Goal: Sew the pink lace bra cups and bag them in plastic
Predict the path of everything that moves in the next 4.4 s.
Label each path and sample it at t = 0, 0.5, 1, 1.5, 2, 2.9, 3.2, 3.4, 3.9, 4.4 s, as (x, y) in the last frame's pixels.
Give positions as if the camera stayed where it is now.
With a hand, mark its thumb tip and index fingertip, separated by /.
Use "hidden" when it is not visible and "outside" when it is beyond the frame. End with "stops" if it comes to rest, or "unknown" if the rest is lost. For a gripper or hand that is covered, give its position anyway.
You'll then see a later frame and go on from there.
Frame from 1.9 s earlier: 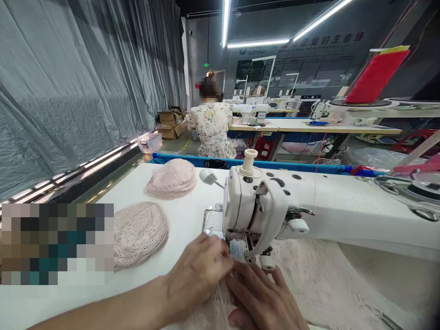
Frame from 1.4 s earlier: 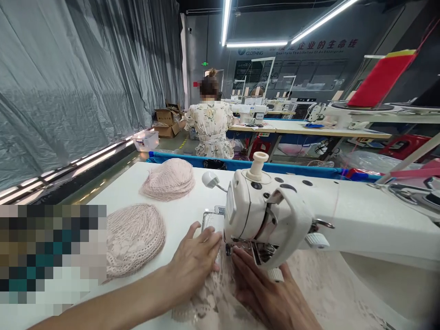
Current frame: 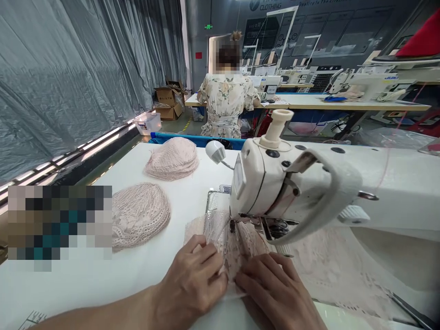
pink lace bra cup: (225, 246) (225, 246) (225, 244) (223, 237) (221, 216) (218, 219) (218, 220) (218, 219) (215, 199) (191, 236)
left hand: (224, 263)/(223, 277) (226, 276)/(220, 291) (229, 275)/(227, 283) (233, 267)/(230, 271) (230, 243)/(233, 240) (230, 250)/(230, 252) (230, 253)/(227, 254) (229, 251)/(228, 250) (222, 233)/(222, 213) outside/(202, 259)
right hand: (249, 283)/(236, 282) (251, 284)/(238, 295) (251, 287)/(233, 292) (240, 287)/(239, 259) (241, 257)/(240, 230) (248, 268)/(244, 242) (256, 267)/(247, 249) (252, 265)/(245, 245) (244, 261)/(242, 243) outside/(224, 281)

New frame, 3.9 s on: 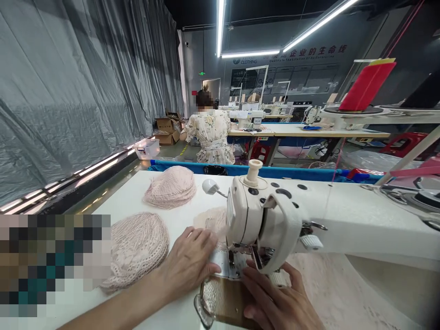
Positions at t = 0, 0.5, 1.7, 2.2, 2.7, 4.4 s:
pink lace bra cup: (212, 229) (188, 271) hidden hidden hidden (203, 301)
left hand: (220, 267)/(219, 244) outside/(200, 298) unknown
right hand: (243, 299)/(239, 278) outside/(223, 323) unknown

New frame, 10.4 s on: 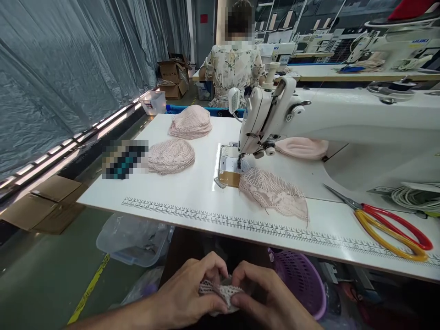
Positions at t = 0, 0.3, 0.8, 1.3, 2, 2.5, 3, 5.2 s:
pink lace bra cup: (221, 295) (223, 293) (221, 293) (225, 292) (225, 283) (224, 279) (202, 244) (221, 154)
left hand: (225, 308)/(226, 284) (233, 307)/(222, 305) (228, 297)/(215, 279) (230, 292)/(227, 285) (229, 293)/(228, 281) (230, 278)/(231, 282) (214, 221)/(211, 229) (244, 166)/(244, 172)
right hand: (232, 295)/(234, 295) (234, 288)/(240, 296) (236, 280)/(246, 293) (237, 280)/(239, 286) (231, 278)/(237, 292) (231, 279)/(238, 290) (211, 235)/(226, 245) (264, 171)/(264, 181)

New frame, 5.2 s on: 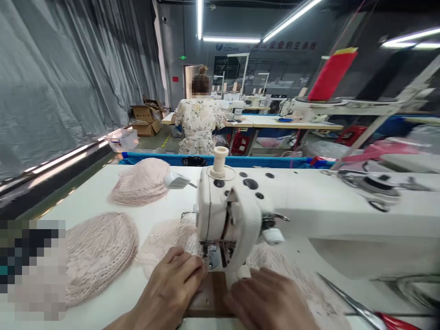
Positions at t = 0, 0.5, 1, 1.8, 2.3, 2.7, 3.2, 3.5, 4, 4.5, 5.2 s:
left hand: (206, 275)/(208, 277) (205, 272)/(208, 277) (206, 273)/(208, 275) (207, 275)/(210, 272) (207, 273)/(207, 276) (210, 275)/(206, 274) (204, 271)/(207, 278) (206, 270)/(206, 280) (209, 273)/(207, 280) (214, 291)/(207, 280) (207, 275)/(207, 285)
right hand: (235, 284)/(239, 301) (228, 274)/(218, 274) unknown

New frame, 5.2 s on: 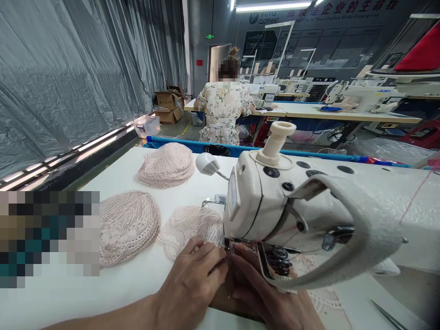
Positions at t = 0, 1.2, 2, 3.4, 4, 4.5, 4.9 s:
left hand: (230, 270)/(228, 280) (233, 269)/(231, 277) (234, 271)/(225, 281) (215, 254)/(226, 262) (225, 263)/(226, 274) (224, 267)/(225, 278) (224, 267)/(226, 276)
right hand: (239, 280)/(231, 258) (242, 274)/(236, 275) (245, 273)/(234, 268) (240, 279)/(229, 261) (238, 277)/(229, 260) (243, 279)/(230, 262) (248, 277)/(235, 262)

